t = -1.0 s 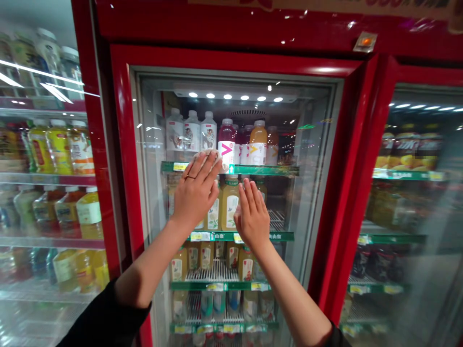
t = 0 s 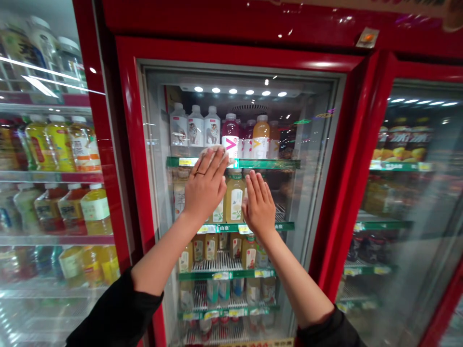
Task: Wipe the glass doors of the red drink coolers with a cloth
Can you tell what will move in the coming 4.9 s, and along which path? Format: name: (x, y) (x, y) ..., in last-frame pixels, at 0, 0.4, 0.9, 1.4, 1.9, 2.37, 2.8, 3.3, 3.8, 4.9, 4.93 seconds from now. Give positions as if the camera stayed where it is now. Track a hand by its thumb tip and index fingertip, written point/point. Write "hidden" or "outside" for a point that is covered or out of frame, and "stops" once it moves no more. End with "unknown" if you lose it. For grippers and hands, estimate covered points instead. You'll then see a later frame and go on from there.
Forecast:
small white cloth: (215, 154) (192, 154) (164, 158) (152, 155) (168, 163) (165, 175) (166, 170) (183, 178) (196, 179) (206, 168) (210, 168)
left hand: (219, 178)/(228, 152) (197, 176)/(201, 151) (172, 180)/(171, 154) (166, 177)/(160, 149) (173, 186)/(172, 161) (165, 194)/(165, 172) (163, 187)/(168, 165) (176, 191)/(183, 172) (186, 193)/(194, 176) (198, 185)/(213, 166) (201, 185)/(216, 165)
right hand: (247, 198)/(247, 178) (246, 198)/(248, 178) (205, 198)/(202, 171) (195, 196)/(194, 173) (196, 196)/(194, 174) (196, 198)/(195, 176) (195, 199)/(194, 177) (197, 200)/(195, 180) (215, 200)/(210, 178) (244, 195)/(243, 175) (244, 195)/(243, 175)

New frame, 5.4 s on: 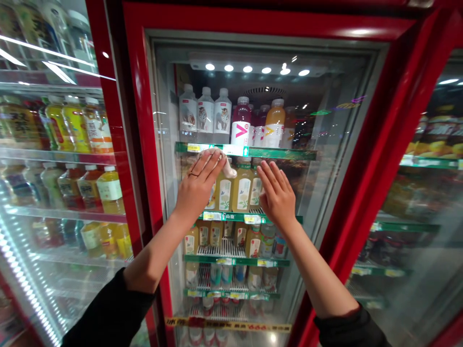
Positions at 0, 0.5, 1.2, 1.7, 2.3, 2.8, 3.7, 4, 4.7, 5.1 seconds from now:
small white cloth: (218, 162) (232, 164) (258, 162) (265, 167) (260, 173) (272, 174) (277, 174) (281, 163) (289, 175) (300, 168)
left hand: (205, 177)/(225, 158) (217, 180)/(240, 160) (242, 179)/(266, 159) (249, 181)/(277, 163) (243, 186)/(273, 170) (254, 186)/(286, 172) (261, 188)/(292, 171) (266, 179)/(297, 159) (279, 190)/(305, 173) (295, 185)/(315, 161)
right hand: (265, 188)/(260, 168) (279, 192)/(276, 173) (280, 191)/(284, 171) (277, 192)/(286, 172) (283, 194)/(285, 173) (294, 187)/(304, 165) (310, 187)/(317, 166) (318, 186)/(331, 165) (334, 184)/(354, 159) (337, 187)/(358, 163)

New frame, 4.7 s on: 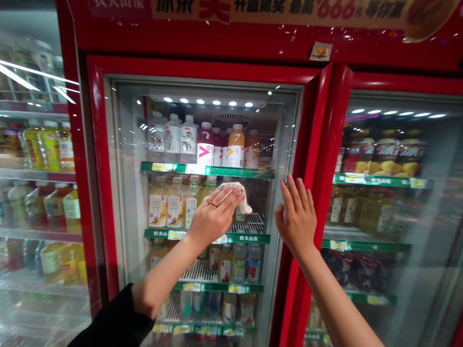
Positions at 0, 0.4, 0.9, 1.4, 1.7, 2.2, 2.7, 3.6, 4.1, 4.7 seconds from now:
small white cloth: (236, 195) (244, 188) (252, 191) (259, 183) (249, 185) (259, 191) (267, 197) (283, 192) (274, 204) (269, 204)
left hand: (231, 210)/(245, 194) (245, 204)/(250, 183) (252, 210)/(258, 187) (259, 202)/(266, 178) (245, 202)/(261, 183) (256, 207)/(272, 188) (266, 214)/(278, 197) (281, 212)/(294, 190) (270, 220)/(284, 204) (266, 220)/(281, 204)
right hand: (283, 203)/(285, 181) (287, 206)/(290, 184) (290, 208)/(290, 186) (290, 209)/(292, 187) (288, 209)/(293, 187) (290, 209)/(293, 187) (293, 211)/(299, 187) (300, 210)/(309, 188) (302, 210)/(309, 188) (301, 215)/(306, 193)

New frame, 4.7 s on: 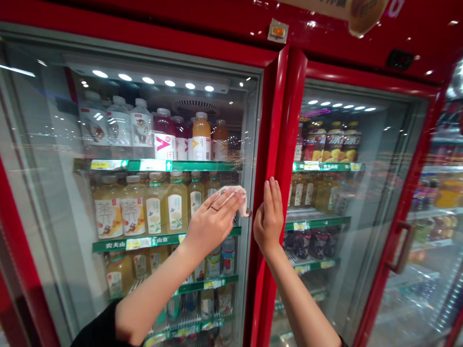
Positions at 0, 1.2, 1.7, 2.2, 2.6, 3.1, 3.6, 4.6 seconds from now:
small white cloth: (237, 198) (233, 197) (232, 197) (226, 205) (232, 199) (225, 199) (217, 196) (202, 197)
left hand: (234, 214)/(248, 196) (219, 208)/(240, 189) (227, 212)/(230, 189) (187, 216)/(196, 199) (187, 216)/(197, 198) (186, 217)/(196, 198) (176, 226)/(186, 208) (133, 227)/(137, 206)
right hand: (266, 206)/(269, 183) (241, 218)/(243, 192) (236, 202)/(233, 193) (230, 217)/(222, 199) (231, 207)/(226, 193) (226, 206)/(223, 193) (220, 204)/(213, 192) (208, 206)/(197, 189)

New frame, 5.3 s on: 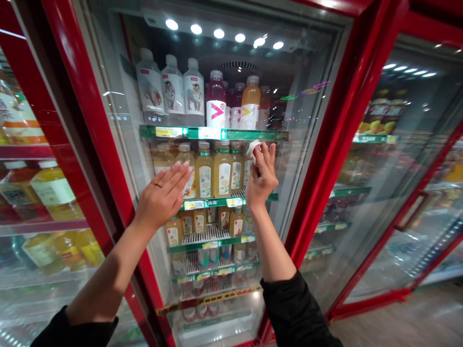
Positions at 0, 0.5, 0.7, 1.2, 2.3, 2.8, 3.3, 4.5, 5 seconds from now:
small white cloth: (255, 150) (247, 148) (227, 160) (210, 157) (196, 159) (199, 159) (179, 161) (132, 158) (143, 174)
left hand: (179, 189)/(191, 171) (171, 188)/(182, 171) (171, 189)/(181, 171) (172, 190)/(180, 172) (151, 190)/(156, 170) (139, 189)/(125, 164) (132, 189)/(113, 164) (134, 199)/(116, 180) (133, 201)/(117, 182)
right hand: (257, 163)/(254, 141) (251, 162)/(245, 139) (229, 175)/(223, 154) (215, 166)/(204, 154) (200, 169)/(189, 157) (204, 168)/(190, 156) (184, 169)/(171, 158) (143, 167)/(124, 157) (149, 182)/(132, 173)

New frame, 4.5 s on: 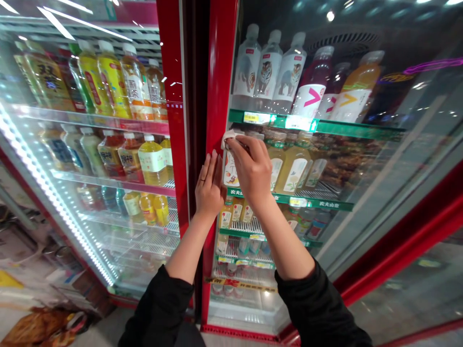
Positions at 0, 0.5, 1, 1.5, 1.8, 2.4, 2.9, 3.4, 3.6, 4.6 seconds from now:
small white cloth: (231, 140) (237, 156) (245, 163) (243, 165) (233, 168) (251, 166) (264, 162) (272, 162) (258, 166) (275, 162)
left hand: (220, 179)/(221, 159) (219, 180)/(220, 160) (215, 181)/(220, 160) (220, 181)/(221, 164) (221, 182)/(220, 165) (220, 182)/(220, 165) (228, 189)/(240, 177) (233, 192)/(247, 182) (233, 192)/(246, 182) (248, 188)/(262, 174)
right hand: (238, 149)/(225, 138) (240, 165)/(228, 154) (248, 171)/(237, 160) (246, 173)/(237, 161) (235, 177)/(225, 166) (251, 173)/(242, 161) (266, 173)/(258, 161) (273, 172)/(265, 161) (265, 177)/(255, 166) (279, 174)/(268, 162)

